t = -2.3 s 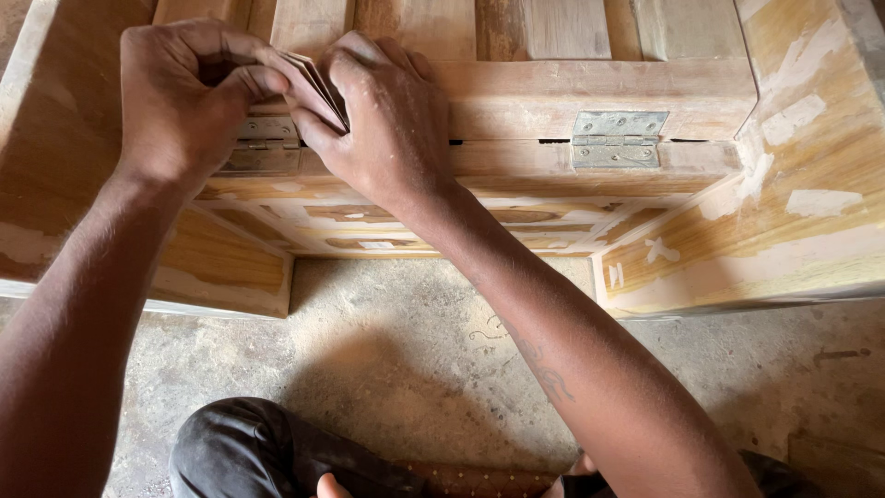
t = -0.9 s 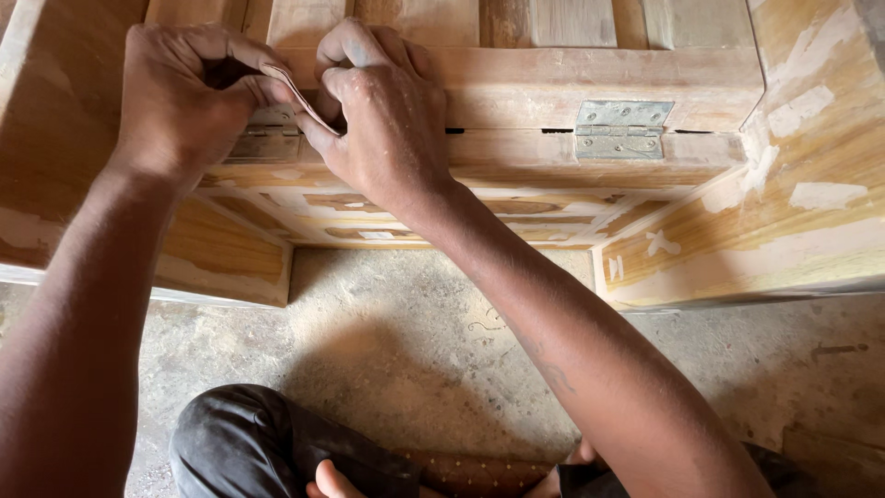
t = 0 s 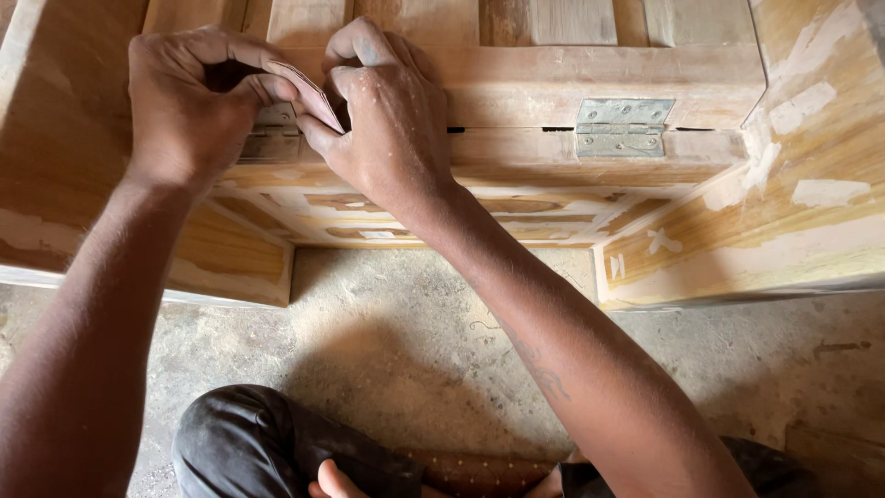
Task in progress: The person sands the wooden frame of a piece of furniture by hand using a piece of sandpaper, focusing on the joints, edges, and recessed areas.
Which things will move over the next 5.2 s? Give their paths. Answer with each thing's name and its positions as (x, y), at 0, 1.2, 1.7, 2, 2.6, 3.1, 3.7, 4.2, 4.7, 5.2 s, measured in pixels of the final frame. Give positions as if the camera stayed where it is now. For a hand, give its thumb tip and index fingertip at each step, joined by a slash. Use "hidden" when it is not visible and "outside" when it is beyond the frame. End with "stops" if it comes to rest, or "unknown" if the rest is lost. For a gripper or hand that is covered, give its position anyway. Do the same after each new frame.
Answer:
folded reddish sandpaper: (312, 97) (297, 101) (300, 78) (295, 69) (299, 84) (297, 101) (299, 100) (305, 88) (337, 2) (445, 307)
left hand: (284, 79)/(284, 74) (214, 49)/(247, 68) (211, 56)/(246, 74) (211, 57)/(241, 85) (214, 49)/(244, 71) (211, 44)/(245, 69) (212, 49)/(246, 74) (212, 55)/(243, 77) (215, 50)/(244, 67) (294, 105)/(245, 48)
right hand: (301, 115)/(340, 116) (298, 112)/(333, 109) (297, 98)/(333, 92) (292, 88)/(338, 90) (298, 109)/(340, 98) (296, 114)/(333, 103) (300, 122)/(336, 117) (296, 103)/(334, 99) (292, 4)/(331, 11) (423, 329)/(428, 308)

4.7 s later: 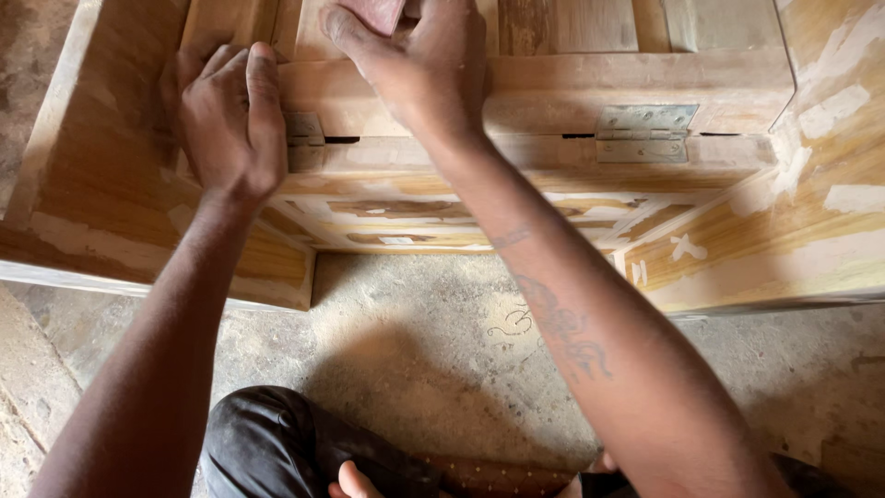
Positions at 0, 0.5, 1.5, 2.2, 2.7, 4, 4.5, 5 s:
folded reddish sandpaper: (373, 12) (468, 310) (487, 379) (434, 398) (423, 363) (339, 127) (339, 136) (330, 123)
left hand: (258, 59)/(281, 75) (328, 111)/(283, 57) (436, 325)/(431, 304) (454, 393)/(448, 385) (432, 367)/(439, 366) (328, 113)/(328, 114) (329, 118)/(332, 123) (326, 109)/(327, 107)
right hand: (331, 15)/(367, 21) (446, 331)/(451, 310) (495, 397)/(485, 380) (454, 432)/(456, 412) (472, 420)/(472, 382) (452, 440)/(456, 409) stops

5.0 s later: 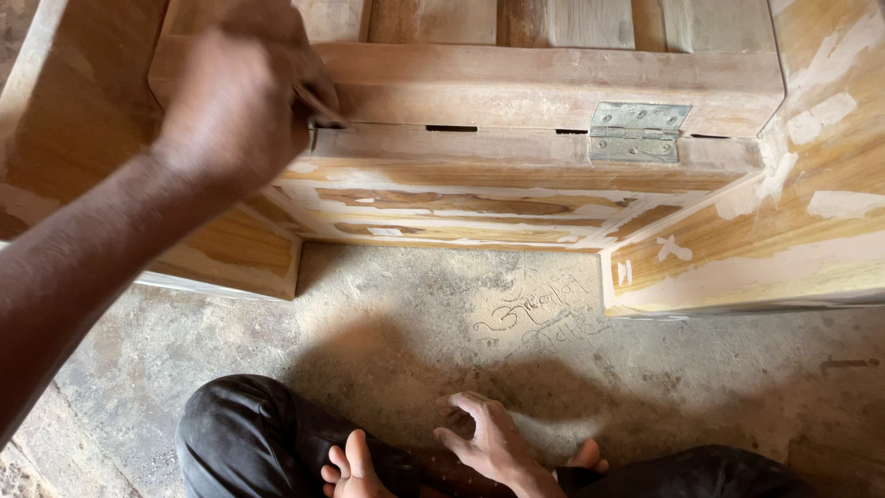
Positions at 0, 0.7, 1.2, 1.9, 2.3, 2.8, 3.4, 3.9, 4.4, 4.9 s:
folded reddish sandpaper: (318, 105) (321, 100) (361, 134) (344, 143) (341, 124) (343, 140) (340, 124) (333, 123) (331, 119) (336, 112)
left hand: (314, 91)/(316, 89) (314, 96)/(316, 98) (297, 114)/(297, 103) (274, 107)/(325, 96) (292, 101)/(332, 83) (284, 109)/(333, 90) (281, 102)/(308, 95) (293, 88)/(317, 87) (287, 93)/(304, 82) (324, 118)/(321, 50)

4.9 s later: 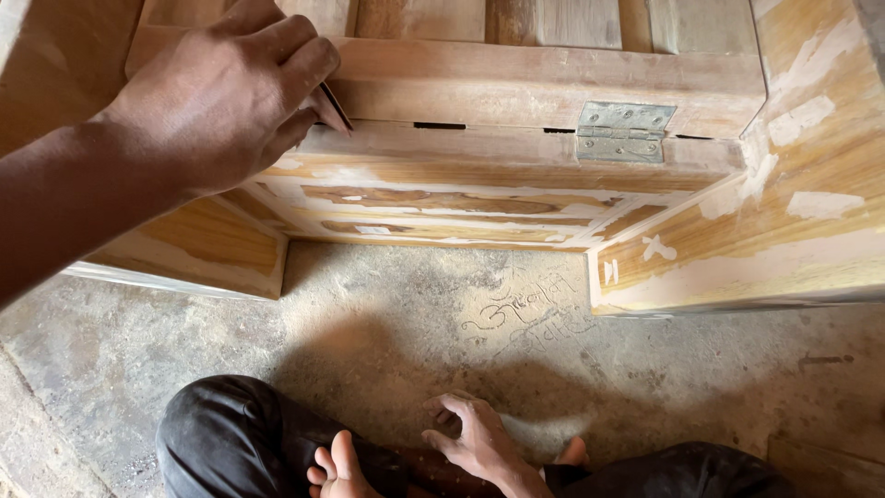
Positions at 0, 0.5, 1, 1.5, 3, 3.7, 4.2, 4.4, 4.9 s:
folded reddish sandpaper: (329, 108) (333, 98) (294, 43) (228, 73) (334, 174) (335, 158) (349, 193) (406, 328) (465, 372)
left hand: (318, 113)/(316, 45) (314, 109)/(324, 10) (307, 117)/(298, 42) (289, 112)/(291, 106) (320, 187)/(314, 153) (322, 177)/(313, 142) (340, 214)/(333, 193) (400, 325)/(402, 304) (467, 383)/(471, 348)
right hand: (426, 438)/(429, 409) (427, 440)/(430, 411) (426, 438)/(429, 409) (426, 437)/(430, 408) (425, 433)/(428, 402) (424, 424)/(431, 396) (427, 426)/(433, 394) (440, 398)/(441, 373) (475, 374)/(466, 348)

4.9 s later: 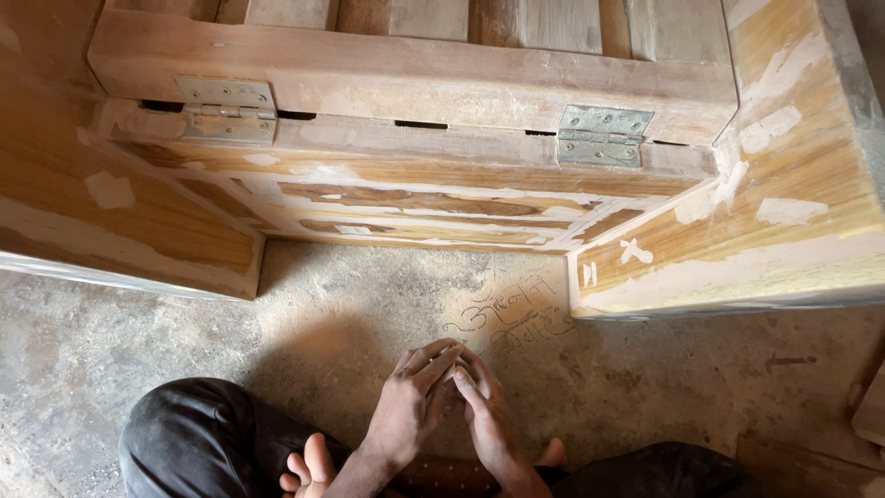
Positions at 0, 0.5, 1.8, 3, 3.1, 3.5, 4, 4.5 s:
folded reddish sandpaper: (451, 371) (446, 373) (439, 373) (438, 366) (436, 362) (431, 360) (444, 354) (449, 352)
left hand: (453, 382)/(457, 347) (446, 398)/(453, 344) (422, 360)/(433, 348) (417, 356)/(423, 347) (412, 350)/(418, 342) (409, 348)/(415, 338) (430, 365)/(431, 340) (434, 365)/(435, 350)
right hand: (461, 372)/(452, 347) (454, 382)/(449, 350) (454, 376)/(468, 354) (458, 374)/(475, 344) (460, 375)/(476, 343) (438, 386)/(451, 353) (453, 380)/(466, 348) (457, 380)/(471, 350)

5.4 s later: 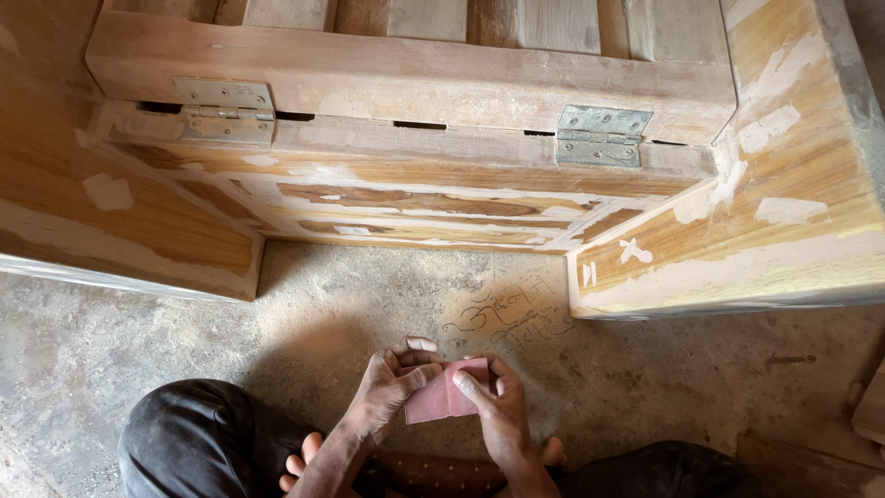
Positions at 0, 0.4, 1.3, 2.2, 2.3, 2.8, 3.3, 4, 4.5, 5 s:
folded reddish sandpaper: (445, 390) (437, 394) (442, 382) (451, 374) (448, 376) (445, 361) (447, 361) (444, 364) (441, 366) (436, 377)
left hand: (436, 373)/(435, 351) (436, 373)/(436, 346) (442, 380)/(439, 348) (450, 390)/(446, 356) (450, 391)/(449, 355) (444, 377)/(443, 350) (449, 378)/(454, 353) (430, 353)/(441, 349) (434, 356)/(441, 349) (439, 368)/(447, 363)
right hand: (457, 377)/(462, 368) (454, 380)/(453, 372) (460, 372)/(461, 366) (469, 363)/(470, 357) (468, 363)/(468, 358) (469, 364)/(460, 361) (474, 361)/(464, 361) (462, 364)/(463, 348) (457, 365)/(478, 340) (455, 370)/(455, 349)

